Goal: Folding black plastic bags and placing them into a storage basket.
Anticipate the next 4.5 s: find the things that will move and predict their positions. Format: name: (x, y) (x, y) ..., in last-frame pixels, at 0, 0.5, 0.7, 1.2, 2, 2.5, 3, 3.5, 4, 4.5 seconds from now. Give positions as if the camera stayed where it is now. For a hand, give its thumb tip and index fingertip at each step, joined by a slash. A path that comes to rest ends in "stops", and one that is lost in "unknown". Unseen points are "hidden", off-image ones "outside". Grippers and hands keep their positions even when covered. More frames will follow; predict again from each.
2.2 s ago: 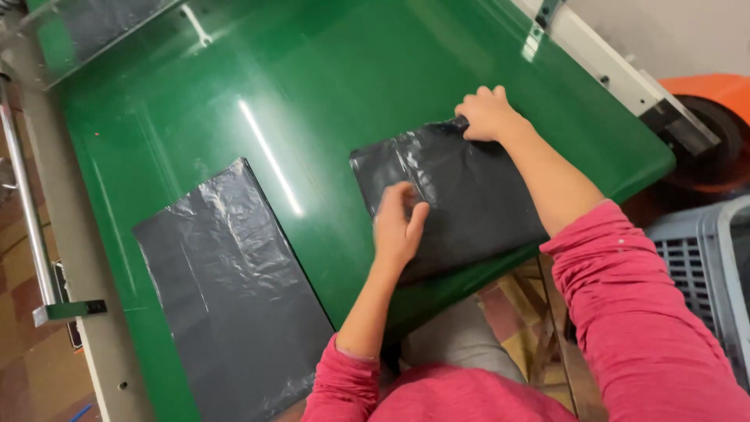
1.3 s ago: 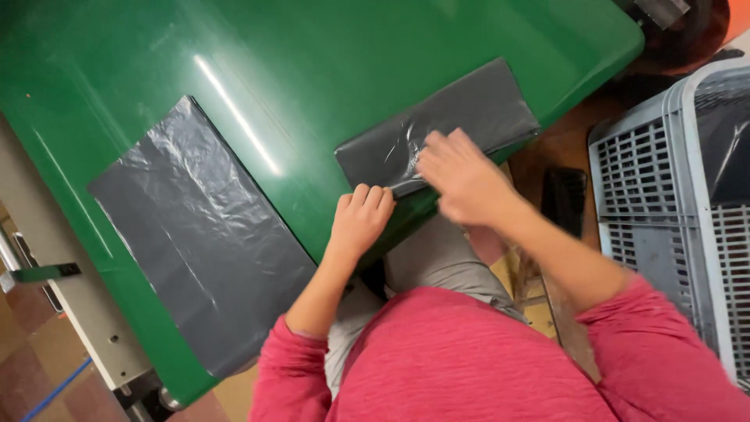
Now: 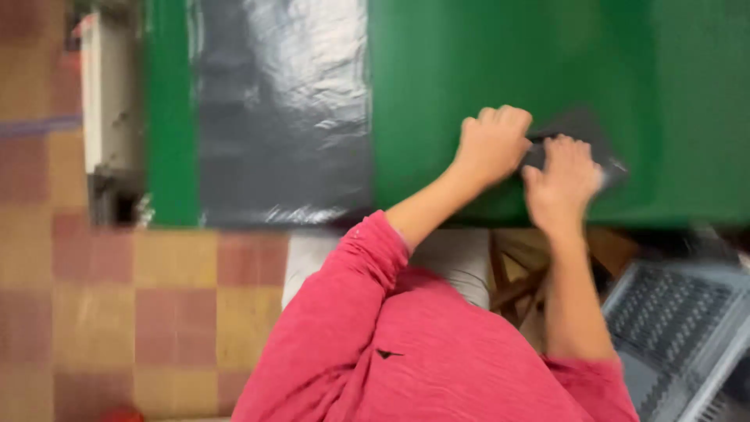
black plastic bag: (574, 141) (555, 161) (555, 161) (555, 161) (555, 161) (555, 161) (555, 161) (555, 161) (555, 161) (577, 160)
black plastic bag: (285, 105) (285, 105) (262, 113) (319, 147) (315, 121) (301, 131) (336, 162) (360, 153) (473, 157) (581, 157)
left hand: (527, 146)/(515, 133) (171, 220)/(182, 210) (185, 227)/(193, 230) (202, 128)/(216, 123) (229, 86)/(256, 87) (207, 135)/(201, 113) (290, 189)/(289, 194) (330, 132)/(312, 129) (446, 150)/(442, 139) (594, 128)/(579, 115)
right hand: (526, 174)/(546, 148) (340, 224)/(317, 209) (314, 235)/(290, 223) (378, 110)/(384, 98) (336, 59)/(333, 44) (360, 148)/(348, 138) (312, 225)/(302, 210) (384, 173)/(374, 159) (506, 189)/(538, 177) (630, 173)/(686, 166)

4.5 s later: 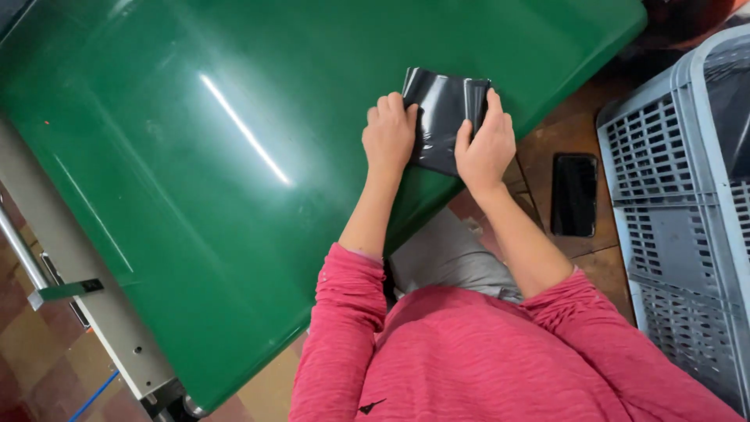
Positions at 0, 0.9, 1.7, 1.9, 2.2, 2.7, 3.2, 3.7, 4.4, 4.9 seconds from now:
black plastic bag: (445, 123) outside hidden hidden hidden hidden hidden hidden hidden hidden
black plastic bag: (445, 120) outside hidden hidden hidden hidden hidden hidden hidden hidden
black plastic bag: hidden hidden outside outside outside (436, 126) (435, 146) (432, 143) (423, 174) (454, 163)
left hand: (416, 106)/(397, 104) (502, 213)/(505, 191) (420, 246)/(405, 220) (428, 263)/(413, 233) (426, 270)/(416, 234) (474, 228)/(478, 217) (355, 159)/(351, 152) (341, 131)/(331, 133) (318, 171)/(371, 149) (427, 167)/(400, 134)
right hand: (467, 121)/(498, 87) outside outside (650, 199)/(653, 181) (513, 193)/(506, 184) (559, 181)/(562, 152) (514, 85)/(515, 48) (453, 61)/(451, 16) (479, 116)/(470, 107) (414, 173)/(407, 134)

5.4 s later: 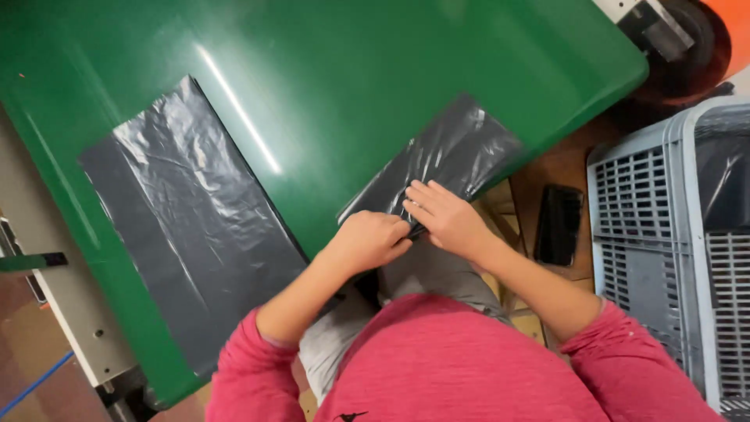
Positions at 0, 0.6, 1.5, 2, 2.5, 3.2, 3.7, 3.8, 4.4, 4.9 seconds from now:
black plastic bag: (436, 164) (449, 165) (426, 203) stops
black plastic bag: (190, 223) (190, 223) (162, 271) (182, 310) (223, 263) (205, 271) (202, 283) (217, 288) (265, 243) (412, 206)
left hand: (406, 240)/(395, 231) (425, 154)/(405, 157) (147, 361)/(166, 351) (92, 399)/(119, 380) (144, 269)/(131, 261) (114, 302)/(169, 270) (212, 348)/(198, 342) (227, 349)/(219, 347) (225, 245)/(211, 253) (362, 222)/(346, 219)
right hand: (422, 236)/(409, 203) (468, 186)/(458, 175) (257, 324)/(227, 322) (302, 253)/(295, 251) (238, 189)/(228, 170) (272, 239)/(261, 239) (246, 338)/(208, 324) (243, 355)/(212, 343) (293, 240)/(281, 236) (429, 218)/(458, 190)

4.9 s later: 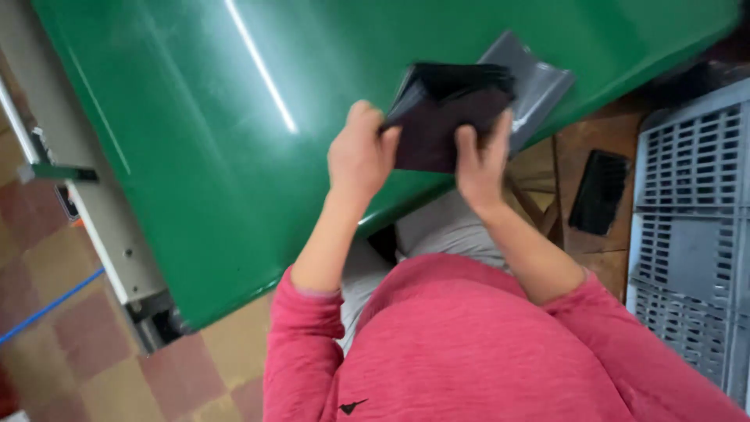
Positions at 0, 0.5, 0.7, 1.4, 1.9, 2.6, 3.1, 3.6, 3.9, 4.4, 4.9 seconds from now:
black plastic bag: (533, 84) (533, 103) (532, 105) outside hidden hidden hidden hidden hidden hidden hidden
black plastic bag: (448, 115) (530, 104) (527, 106) outside hidden hidden hidden hidden hidden hidden hidden
black plastic bag: hidden hidden hidden hidden outside outside (273, 168) (325, 192) (332, 188) (323, 179) (324, 196)
left hand: (397, 128)/(382, 123) (508, 81)/(484, 67) (510, 81)/(495, 67) (485, 140)/(483, 118) (451, 184)/(440, 169) (330, 265)/(279, 231) (268, 302)/(262, 282) (234, 196)/(223, 186) (242, 166)/(225, 164) (245, 174)/(276, 169) (248, 226)/(232, 218)
right hand: (463, 131)/(494, 103) (540, 114)/(594, 84) (547, 100)/(617, 38) outside outside (378, 230)/(359, 178) (379, 237)/(363, 231) (374, 139)/(370, 121) (341, 115)/(339, 98) (312, 105)/(305, 91) (375, 191)/(358, 171)

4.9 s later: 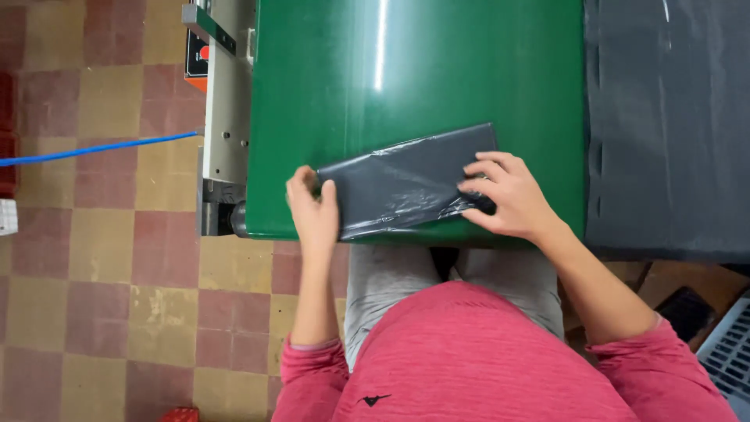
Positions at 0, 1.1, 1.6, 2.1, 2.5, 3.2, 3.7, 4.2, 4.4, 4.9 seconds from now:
black plastic bag: (404, 182) (453, 197) (441, 193) (452, 168) stops
black plastic bag: (670, 129) (670, 129) (670, 129) (678, 149) (674, 131) (625, 118) (629, 133) (668, 145) (669, 158) (691, 164)
left hand: (332, 178)/(321, 163) (413, 183)/(417, 196) (434, 187)/(416, 179) (666, 264)/(697, 258) (681, 179)/(689, 153) (627, 46)/(611, 23) (575, 50)/(609, 80) (619, 175)/(637, 149) (644, 205)/(641, 194) (705, 131)/(663, 139)
right hand: (464, 210)/(460, 184) (465, 239)/(456, 233) (559, 277)/(543, 273) (680, 288)/(662, 264) outside (737, 36)/outside outside (710, 195)/(729, 159) (653, 215)/(665, 183) (741, 193)/(726, 183)

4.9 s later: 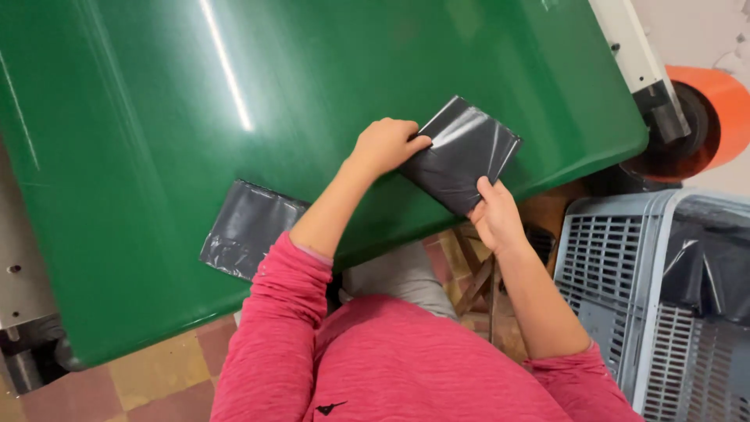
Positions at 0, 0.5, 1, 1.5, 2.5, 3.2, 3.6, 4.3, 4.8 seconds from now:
black plastic bag: (252, 229) (252, 229) (280, 206) (285, 230) (641, 332) hidden hidden hidden hidden
black plastic bag: (463, 155) (479, 172) (256, 217) (269, 243) (675, 347) hidden hidden hidden hidden
black plastic bag: hidden hidden hidden hidden hidden (407, 31) (407, 31) (376, 213) (385, 191)
left hand: (429, 140)/(409, 151) (429, 167)/(420, 158) (220, 217)/(195, 203) (247, 223)/(231, 213) (349, 253)/(342, 231) (397, 297)/(397, 271) (404, 275)/(413, 251) (301, 307)/(308, 289) (295, 153)/(286, 145)
right hand: (480, 180)/(470, 173) (472, 190)/(482, 177) (271, 237)/(279, 208) (280, 245)/(292, 199) (716, 310)/(724, 315) (661, 274)/(680, 253) (498, 297)/(518, 247) (507, 271)/(508, 259) (420, 127)/(420, 113)

